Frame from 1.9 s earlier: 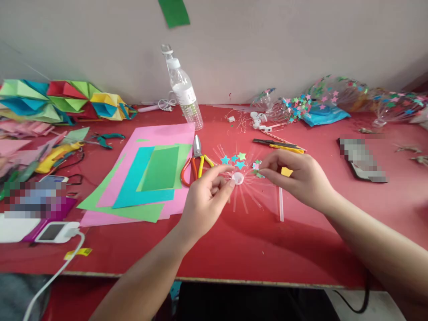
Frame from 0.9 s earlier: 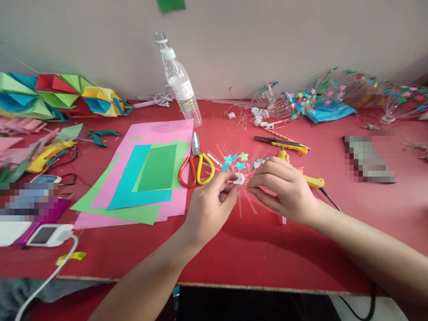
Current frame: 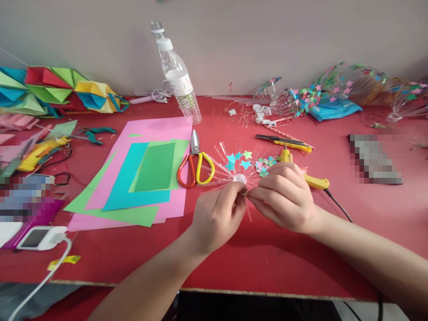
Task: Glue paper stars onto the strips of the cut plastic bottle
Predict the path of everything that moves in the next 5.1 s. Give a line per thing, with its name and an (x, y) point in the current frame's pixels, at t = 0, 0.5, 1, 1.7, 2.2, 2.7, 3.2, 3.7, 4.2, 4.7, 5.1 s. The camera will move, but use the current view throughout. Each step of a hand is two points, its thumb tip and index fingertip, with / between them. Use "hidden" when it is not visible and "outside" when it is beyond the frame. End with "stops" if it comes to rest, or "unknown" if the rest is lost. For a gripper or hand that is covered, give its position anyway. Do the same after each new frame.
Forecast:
light green paper star: (245, 193) (242, 191) (243, 187) (243, 185) (243, 184) hidden hidden hidden hidden (243, 183) (243, 180)
left hand: (240, 194)/(246, 192) (242, 197)/(247, 191) (242, 188)/(244, 189) (241, 181)/(237, 188) (246, 185)/(242, 187) (242, 182)/(239, 188) (243, 183)/(239, 190) (244, 183)/(242, 188) (245, 183)/(241, 192) (239, 182)/(244, 189) (234, 183)/(241, 171)
right hand: (253, 194)/(249, 196) (251, 191)/(249, 191) (252, 187)/(251, 186) (255, 185)/(252, 187) (247, 187)/(249, 189) (245, 185)/(248, 189) (245, 186)/(248, 192) (245, 186)/(249, 193) (244, 189)/(247, 195) (246, 185)/(248, 191) (246, 186)/(247, 189)

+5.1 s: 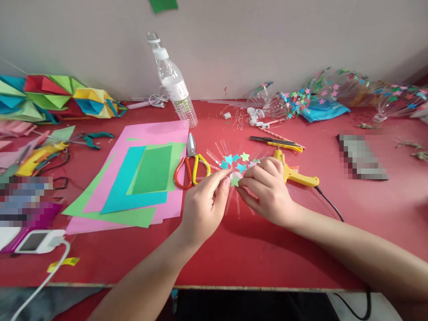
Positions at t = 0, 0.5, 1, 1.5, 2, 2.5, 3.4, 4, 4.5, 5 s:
blue paper star: hidden hidden hidden hidden hidden hidden hidden hidden (241, 200) (233, 196)
left hand: (227, 182)/(234, 171) (217, 182)/(222, 174) (211, 165)/(215, 159) (208, 165)/(211, 159) (209, 174)/(207, 186) (216, 175)/(218, 166) (225, 185)/(234, 182) (223, 183)/(230, 181) (237, 215)/(245, 213) (227, 201)/(234, 207)
right hand: (239, 184)/(240, 188) (242, 183)/(242, 185) (255, 173)/(255, 168) (253, 175)/(256, 155) (255, 182)/(248, 166) (254, 174)/(240, 167) (261, 165)/(263, 164) (261, 164)/(262, 169) (257, 202)/(247, 205) (256, 201)/(245, 193)

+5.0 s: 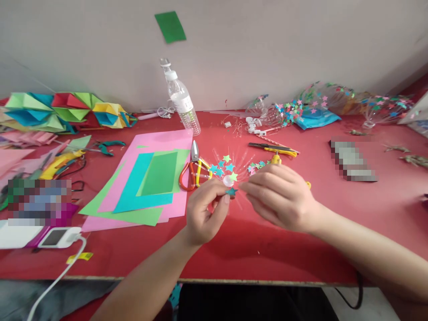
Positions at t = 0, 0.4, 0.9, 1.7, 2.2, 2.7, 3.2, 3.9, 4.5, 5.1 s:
blue paper star: (231, 193) (211, 173) (216, 175) (221, 180) (220, 179) (220, 178) (220, 178) (220, 178) (228, 177) (237, 194)
yellow hot glue gun: (280, 170) (279, 174) (287, 155) (272, 199) (271, 199) (271, 198) (271, 198) (269, 176) (272, 175) (272, 175)
left hand: (226, 197)/(233, 201) (207, 178)/(212, 185) (212, 180)/(214, 189) (221, 184)/(222, 194) (221, 184)/(223, 192) (219, 184)/(222, 193) (218, 183)/(221, 191) (215, 184)/(219, 190) (224, 179)/(228, 187) (234, 194)/(232, 208)
right hand: (251, 195)/(241, 189) (290, 181)/(288, 178) (283, 166)/(285, 156) (264, 214)/(268, 212) (264, 213)/(272, 212) (264, 213)/(271, 213) (263, 212)/(272, 212) (282, 184)/(274, 175) (281, 165)/(280, 164) (247, 195)/(241, 198)

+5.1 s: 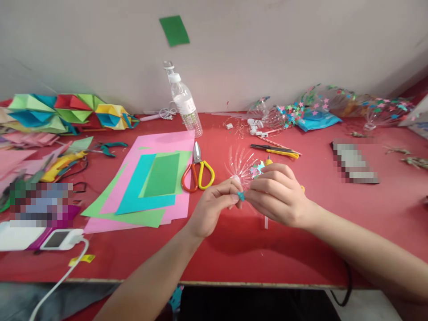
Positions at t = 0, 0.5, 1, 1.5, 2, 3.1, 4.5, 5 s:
clear plastic bottle top cut into strips: (235, 181) (235, 181) (238, 176) (238, 174) stops
blue paper star: (241, 195) (279, 166) (273, 183) (266, 198) (263, 199) (259, 200) (257, 196) (257, 196)
left hand: (239, 196)/(237, 210) (248, 192)/(252, 186) (255, 196)/(258, 193) (252, 195)/(251, 196) (248, 194)/(250, 193) (250, 198)/(257, 194) stops
right hand: (251, 197)/(246, 200) (283, 165)/(286, 168) (277, 200)/(275, 201) (273, 199)/(271, 201) (270, 202)/(266, 202) (265, 203)/(263, 203) (262, 198)/(259, 196) (262, 196)/(260, 197)

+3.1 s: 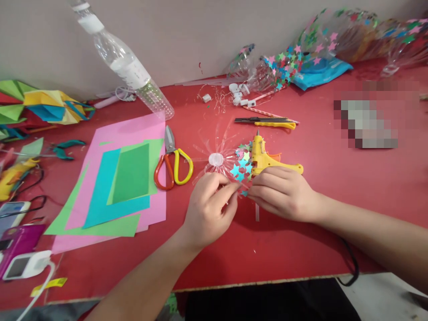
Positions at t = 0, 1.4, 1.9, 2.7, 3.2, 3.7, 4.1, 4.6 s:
left hand: (234, 191)/(242, 185) (235, 190)/(242, 188) (237, 190)/(242, 190) (236, 184)/(237, 188) (236, 182)/(236, 187) (231, 181)/(229, 190) (234, 182)/(233, 183) (231, 182)/(229, 186)
right hand: (252, 196)/(250, 195) (248, 190)/(245, 187) (248, 189)/(246, 189) stops

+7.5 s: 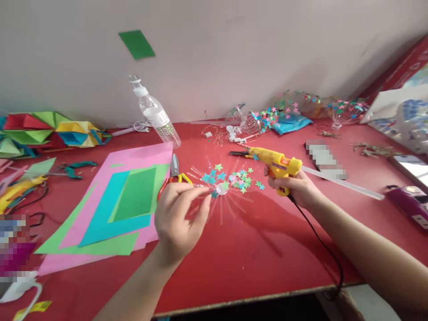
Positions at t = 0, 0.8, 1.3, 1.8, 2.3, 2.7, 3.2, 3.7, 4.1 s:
yellow hot glue gun: (276, 163) (274, 173) (284, 164) (273, 170) (264, 180) (260, 188) (276, 167) (275, 180) (268, 189)
left hand: (205, 197)/(208, 191) (251, 169)/(247, 172) (213, 174)/(214, 174) (200, 206)/(204, 199) (213, 205)/(218, 204) (218, 207)/(222, 208) (213, 204)/(216, 204) (209, 202)/(213, 204) (198, 201)/(201, 201)
right hand: (273, 182)/(267, 172) (267, 193)/(261, 184) (270, 184)/(267, 174) (260, 184)/(259, 176) (254, 194)/(254, 192) (250, 202)/(249, 197) (270, 183)/(273, 178) (289, 184)/(278, 177) (242, 170)/(232, 165)

